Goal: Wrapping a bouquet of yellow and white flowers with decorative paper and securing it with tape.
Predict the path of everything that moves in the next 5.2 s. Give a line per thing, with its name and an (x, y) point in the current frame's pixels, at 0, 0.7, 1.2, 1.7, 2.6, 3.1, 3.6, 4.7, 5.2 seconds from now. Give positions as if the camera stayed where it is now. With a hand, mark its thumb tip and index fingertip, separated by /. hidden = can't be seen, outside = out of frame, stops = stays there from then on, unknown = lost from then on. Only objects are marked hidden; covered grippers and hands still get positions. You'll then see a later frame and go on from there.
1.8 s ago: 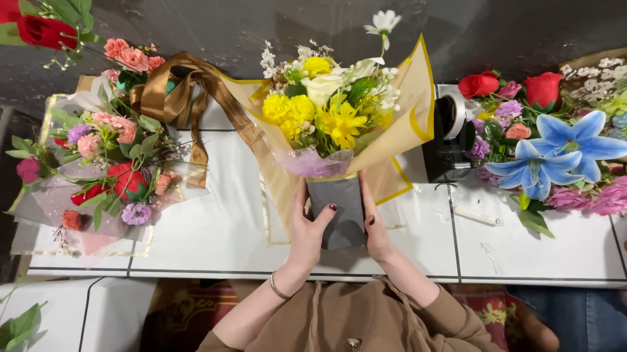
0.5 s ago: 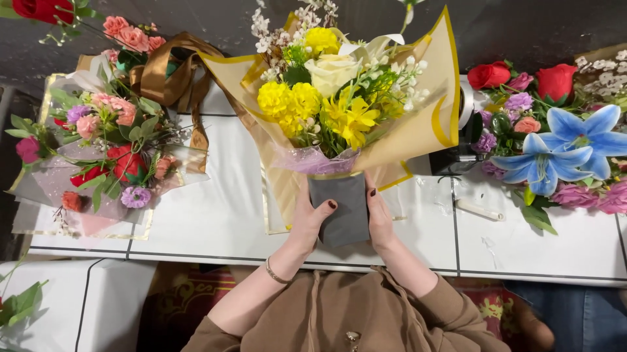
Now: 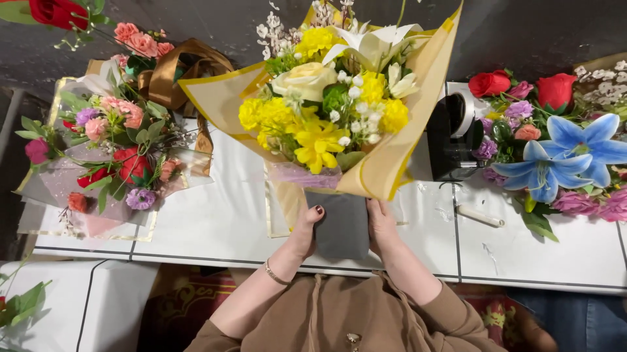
yellow and white bouquet in tan and grey paper: (331, 127) (309, 138) (296, 132) (281, 131) (273, 152) (275, 153) (274, 152) (278, 150) (281, 146)
left hand: (327, 217)/(330, 196) (335, 200)/(329, 180) (332, 213)/(334, 217) (311, 169)/(324, 165) (335, 183)/(340, 157) (336, 181)/(339, 160) (338, 178)/(338, 161) (341, 161)/(334, 161) (340, 160)/(337, 160)
right hand: (369, 196)/(373, 187) (367, 198)/(392, 162) (359, 189)/(397, 152) (344, 184)/(384, 155) (340, 197)/(358, 160) (382, 185)/(385, 170) (376, 181)/(380, 174) (351, 170)/(355, 166) (355, 170)/(356, 163)

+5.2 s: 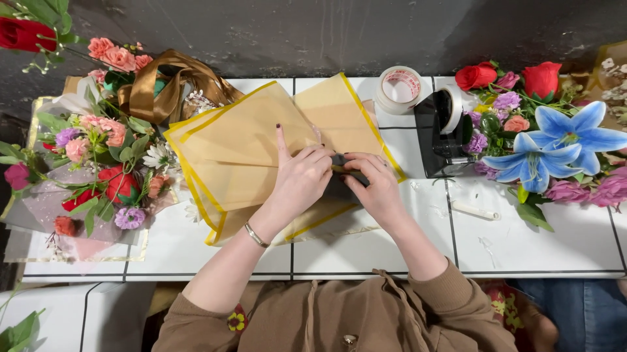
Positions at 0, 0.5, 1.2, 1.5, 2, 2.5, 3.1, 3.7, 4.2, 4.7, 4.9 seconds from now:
strip of clear tape: hidden hidden hidden hidden (457, 169) (456, 168) (453, 173) (403, 183) (377, 175) (374, 171) (373, 171)
right hand: (345, 175)/(346, 169) (376, 180)/(381, 178) (462, 144)/(460, 145) (461, 146)/(459, 149) (457, 179)/(460, 179) (454, 175)/(456, 175) (447, 184)/(449, 185) (409, 185)/(405, 184) (379, 181)/(377, 180) (370, 180)/(379, 174) (370, 180)/(380, 172)

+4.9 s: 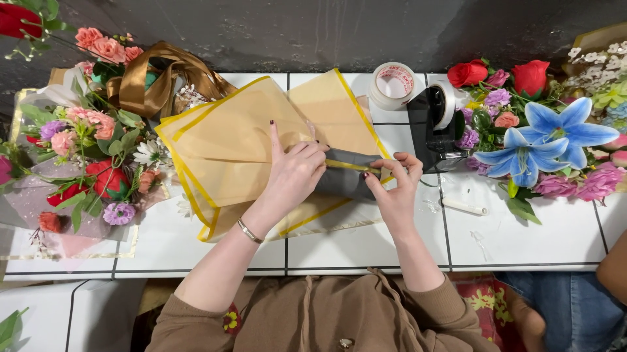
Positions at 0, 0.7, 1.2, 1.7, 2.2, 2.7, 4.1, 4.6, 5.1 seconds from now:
strip of clear tape: hidden hidden hidden hidden (455, 166) (454, 166) (350, 162) stops
right hand: (365, 174)/(375, 166) (371, 163)/(373, 164) (401, 153)/(396, 144) (453, 142)/(448, 144) (462, 177)/(462, 177) (463, 176)/(462, 174) (363, 161)/(362, 158) (407, 151)/(411, 138) (452, 145)/(451, 144)

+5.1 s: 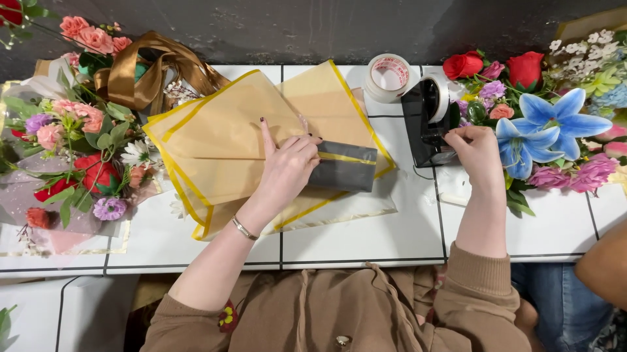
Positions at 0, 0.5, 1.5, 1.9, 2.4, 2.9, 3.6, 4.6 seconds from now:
strip of clear tape: hidden (448, 162) (368, 166) (328, 157) hidden hidden hidden hidden
left hand: (318, 158)/(313, 161) (316, 158)/(313, 161) (319, 156)/(313, 160) (317, 155)/(312, 159) (318, 155)/(313, 159) (318, 157)/(313, 159) (312, 162)/(313, 158) (311, 159)/(315, 144)
right hand: (446, 137)/(446, 136) (458, 176)/(459, 172) (371, 174)/(374, 144) (326, 172)/(354, 127) (333, 163)/(338, 143) (344, 176)/(330, 163) (336, 174)/(343, 143) (336, 173)/(323, 158)

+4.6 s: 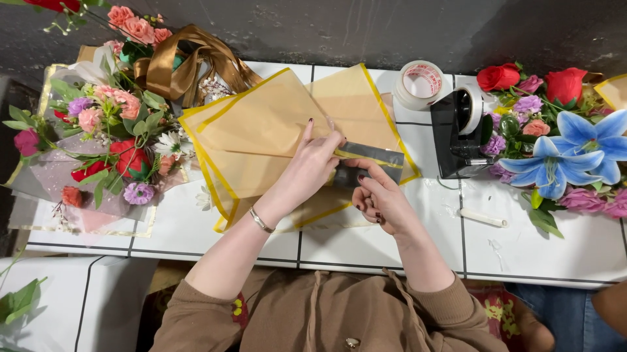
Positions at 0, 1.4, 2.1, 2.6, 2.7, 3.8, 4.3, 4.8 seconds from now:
yellow and white bouquet in tan and grey paper: (284, 147) (283, 147) (284, 146) (284, 147) (283, 147) (283, 147) (282, 126) (337, 105)
left hand: (336, 162)/(343, 147) (336, 162)/(348, 150) (335, 164)/(348, 151) (345, 171)/(349, 151) (344, 173)/(348, 150) (345, 176)/(349, 145) (365, 245)/(362, 249) (351, 198)/(308, 145)
right hand: (362, 178)/(349, 161) (352, 178)/(350, 178) (351, 178)/(350, 178) (366, 178)/(370, 157) (363, 179)/(370, 155) (382, 161)/(387, 142) (366, 187)/(375, 136) (366, 180)/(360, 130)

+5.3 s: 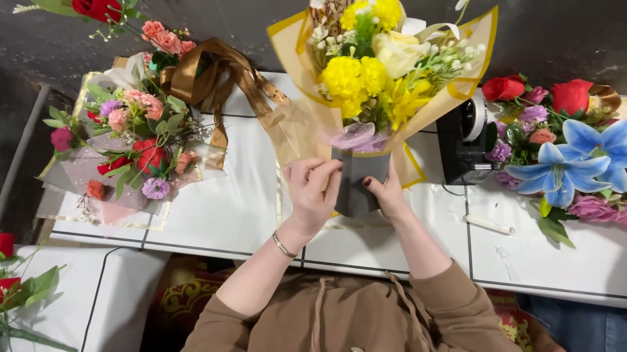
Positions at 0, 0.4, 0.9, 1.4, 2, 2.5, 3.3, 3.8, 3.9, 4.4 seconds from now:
yellow and white bouquet in tan and grey paper: (370, 108) (364, 119) (363, 151) (364, 158) (370, 160) (360, 153) (361, 157) (358, 151) (356, 151) (358, 157)
left hand: (338, 167)/(340, 164) (359, 195)/(337, 153) (359, 207)/(334, 169) (365, 213)/(339, 178) (355, 220)/(349, 186) (346, 206)/(328, 171) (349, 213)/(330, 175) (340, 209)/(336, 178) stops
right hand: (359, 178)/(375, 143) (363, 190)/(365, 155) (376, 159)/(390, 163) (376, 153)/(393, 160) (397, 133)/(406, 138) (382, 165)/(389, 172) (386, 177)/(397, 174) (443, 143)/(441, 148) (393, 164)/(409, 160) (389, 156)/(398, 166)

